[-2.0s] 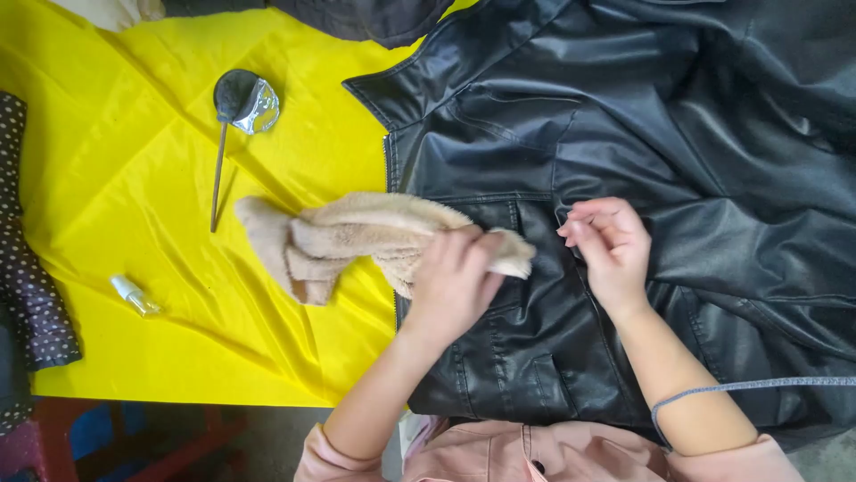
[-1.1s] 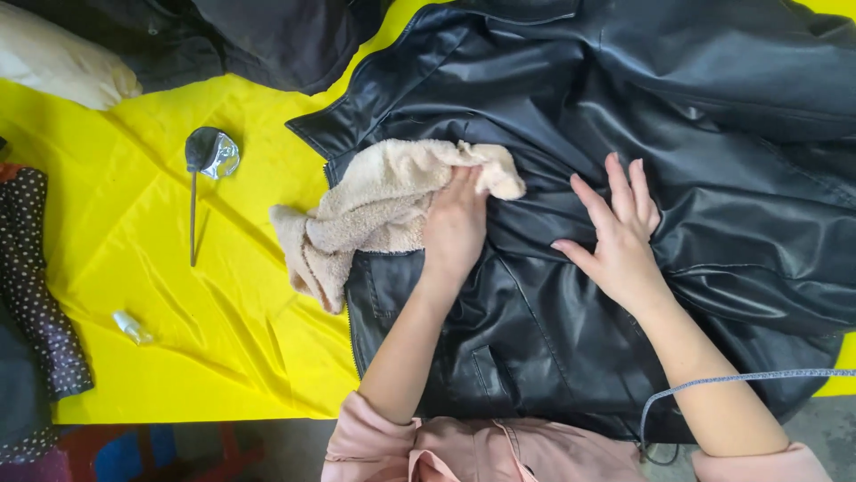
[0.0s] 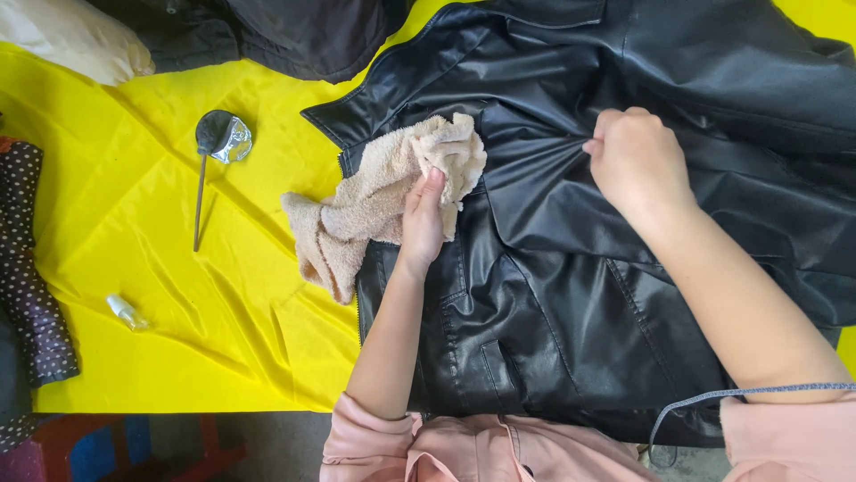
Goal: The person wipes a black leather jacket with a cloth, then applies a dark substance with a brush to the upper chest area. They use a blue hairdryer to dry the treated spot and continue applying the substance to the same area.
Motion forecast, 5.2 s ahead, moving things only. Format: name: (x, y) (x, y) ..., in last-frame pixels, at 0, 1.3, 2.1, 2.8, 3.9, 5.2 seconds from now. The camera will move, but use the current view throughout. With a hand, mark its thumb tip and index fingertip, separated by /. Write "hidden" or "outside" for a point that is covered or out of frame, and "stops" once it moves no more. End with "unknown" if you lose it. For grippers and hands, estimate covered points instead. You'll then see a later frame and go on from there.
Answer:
beige terry cloth: (379, 194) (385, 200) (420, 207) (346, 306) (227, 274) (111, 212)
black leather jacket: (602, 214) (598, 206) (598, 206) (598, 206) (598, 206) (616, 196)
left hand: (431, 167)/(448, 159) (473, 187)/(468, 175) (578, 198)/(558, 201) (234, 332)/(245, 319) (161, 317)/(142, 306) (445, 74)/(443, 77)
right hand: (599, 141)/(601, 146) (555, 236)/(562, 160) (557, 240)/(571, 171) (575, 214)/(568, 175) (595, 210)/(585, 186) (514, 158)/(521, 155)

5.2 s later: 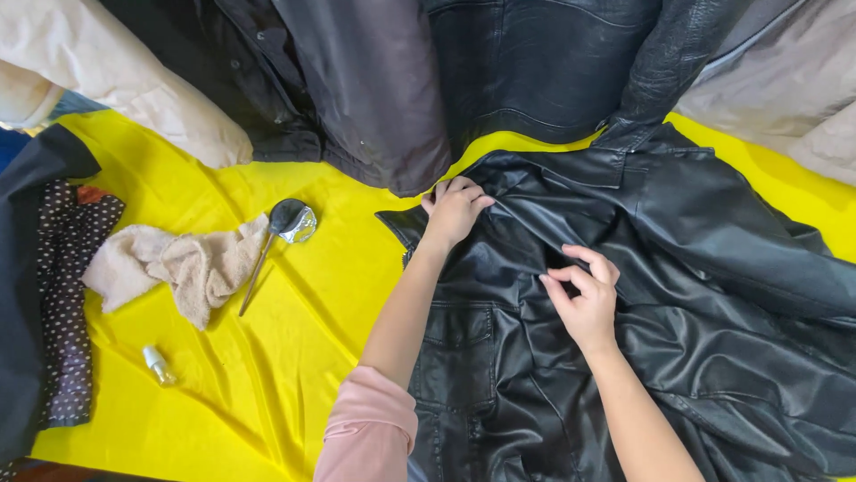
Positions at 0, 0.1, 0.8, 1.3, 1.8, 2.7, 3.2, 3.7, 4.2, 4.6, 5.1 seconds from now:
black leather jacket: (629, 319) (633, 315) (615, 322) (610, 321) (602, 319) (592, 317) (596, 326) stops
left hand: (490, 198)/(487, 199) (488, 194)/(485, 198) (486, 296)/(455, 236) (524, 343)/(517, 294) (513, 358)/(513, 304) (459, 242)/(428, 210) (531, 300)/(505, 248) (534, 309)/(511, 260) (460, 277)/(429, 245) (464, 274)/(425, 240) (465, 281)/(455, 251)
right hand: (545, 276)/(551, 275) (550, 282)/(556, 284) (542, 274)/(539, 273) (518, 256)/(531, 249) (525, 233)/(534, 226) (475, 294)/(493, 230) (540, 275)/(536, 248) (542, 283)/(543, 253) (544, 285)/(547, 253) (538, 284)/(546, 251) (536, 285)/(543, 252)

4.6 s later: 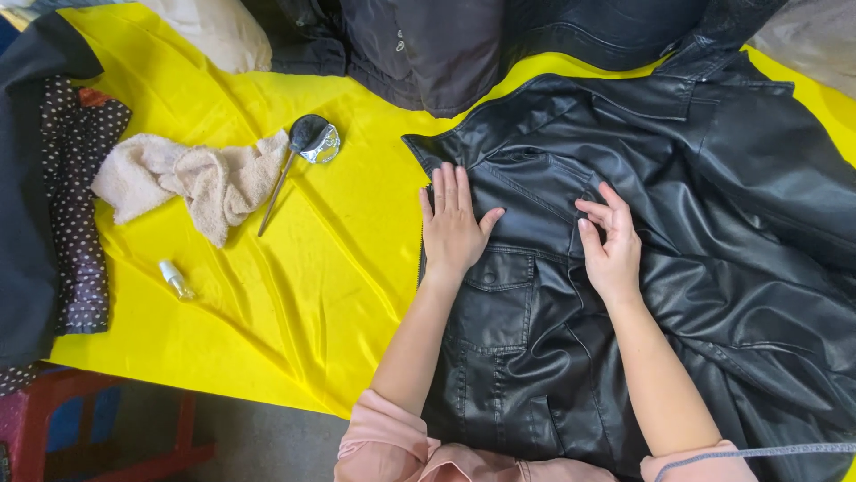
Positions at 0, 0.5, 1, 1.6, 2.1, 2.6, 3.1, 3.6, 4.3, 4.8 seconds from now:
wooden-handled brush with dark tip: (282, 185) (282, 185) (282, 185) (282, 185) (282, 185) (282, 185) (282, 185) (282, 185) (274, 181) (255, 161)
left hand: (504, 206)/(463, 168) (504, 214)/(495, 182) (284, 202)/(246, 177) (311, 210)/(274, 184) (711, 313)/(671, 241) outside/(737, 429) (242, 211)/(211, 194) outside (279, 211)/(250, 191) (229, 192)/(233, 187)
right hand: (585, 221)/(601, 185) (583, 222)/(597, 185) (584, 216)/(597, 180) (573, 216)/(587, 183) outside (831, 23)/(816, 43) (647, 222)/(630, 209) (331, 392)/(327, 324) (586, 236)/(577, 228) (593, 238)/(586, 235)

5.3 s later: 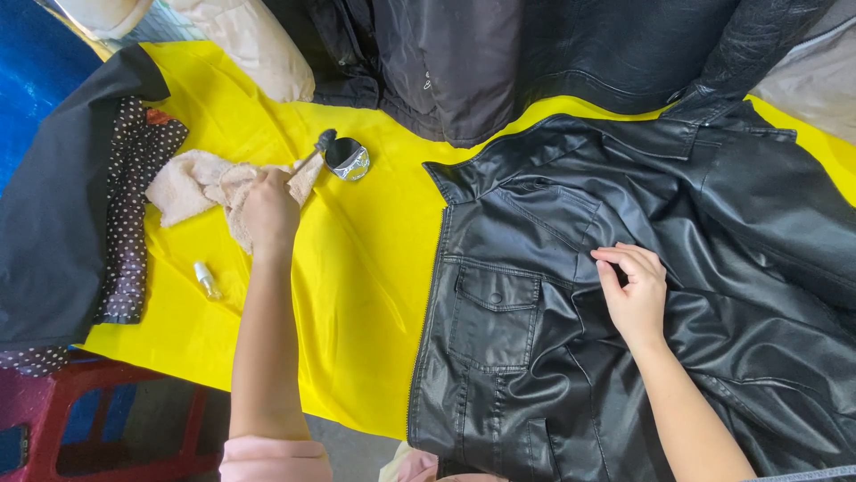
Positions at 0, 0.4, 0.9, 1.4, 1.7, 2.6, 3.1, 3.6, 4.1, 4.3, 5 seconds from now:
wooden-handled brush with dark tip: (302, 163) (305, 158) (479, 251) (548, 271) (548, 272) (501, 233) (560, 266) (573, 250) (563, 260) (520, 234) (539, 246)
left hand: (285, 186)/(286, 181) (294, 187)/(295, 180) (458, 272)/(465, 260) (547, 284)/(552, 273) (545, 284)/(549, 280) (506, 251)/(506, 250) (544, 275)/(545, 275) (578, 264)/(580, 261) (560, 268)/(560, 272) (520, 244)/(525, 247) (543, 250)/(542, 252)
right hand: (601, 261)/(593, 257) (598, 260)/(590, 256) (570, 269)/(583, 241) (569, 271)/(600, 232) (570, 273)/(602, 231) (567, 272)/(601, 230) (567, 273)/(603, 232) (570, 278)/(609, 234) (571, 277)/(610, 233) (571, 277)/(585, 238) (569, 276)/(566, 250)

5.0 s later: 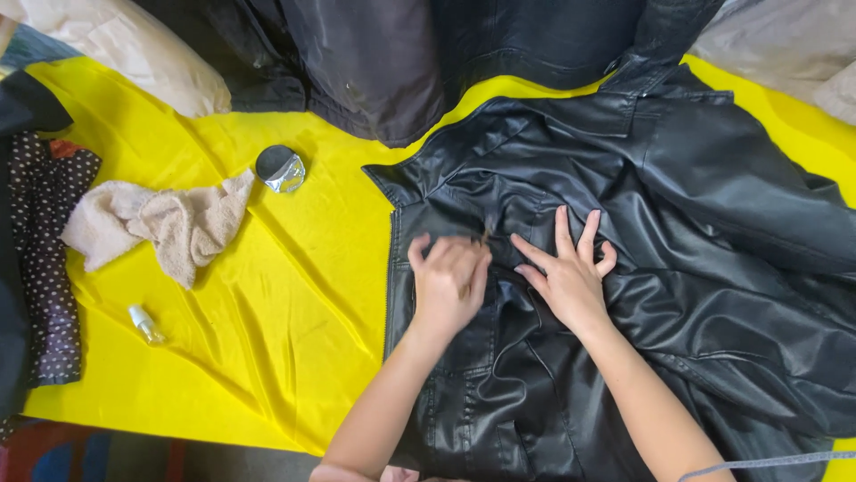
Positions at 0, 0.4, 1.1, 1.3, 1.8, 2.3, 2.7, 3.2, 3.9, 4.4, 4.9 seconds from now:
black leather jacket: (615, 284) (615, 284) (615, 284) (615, 284) (615, 284) (615, 284) (615, 284) (611, 292) (600, 299) stops
wooden-handled brush with dark tip: (484, 244) (487, 243) (501, 232) (514, 225) (510, 224) (500, 219) (508, 227) (434, 263) (421, 271) (426, 286) (446, 230)
left hand: (487, 250)/(487, 251) (486, 260)/(486, 259) (505, 248)/(507, 249) (517, 244)/(517, 245) (514, 243)/(512, 239) (501, 223)/(500, 230) (503, 234)/(508, 238) (449, 306)/(450, 295) (442, 321)/(441, 307) (438, 338)/(442, 319) (453, 256)/(454, 251)
right hand: (522, 267)/(517, 240) (523, 267)/(518, 240) (525, 265)/(568, 209) (525, 268)/(569, 210) (523, 267)/(569, 210) (523, 269)/(569, 212) (523, 271)/(559, 213) (595, 196)/(603, 200) (543, 225)/(562, 211) (581, 187)/(606, 128) (523, 302)/(510, 260)

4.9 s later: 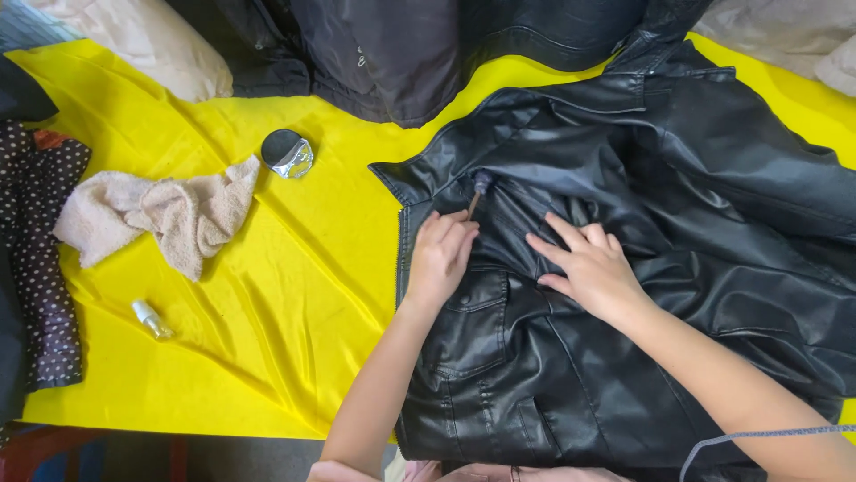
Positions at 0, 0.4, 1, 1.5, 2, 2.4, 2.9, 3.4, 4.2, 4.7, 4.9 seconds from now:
wooden-handled brush with dark tip: (471, 209) (465, 222) (449, 248) (482, 226) (492, 227) (453, 237) (476, 257) (491, 258) (496, 235) (509, 231) (476, 213)
left hand: (479, 236)/(480, 230) (472, 251)/(474, 246) (448, 270)/(458, 269) (484, 250)/(493, 250) (491, 235)/(498, 237) (453, 258)/(463, 260) (467, 266)/(475, 270) (486, 273)/(491, 273) (492, 248)/(495, 248) (507, 247)/(510, 248) (481, 233)/(483, 235)
right hand: (547, 279)/(532, 238) (528, 279)/(507, 247) (518, 263)/(530, 195) (521, 265)/(542, 193) (525, 266)/(551, 193) (523, 260)/(550, 192) (528, 252)/(551, 190) stops

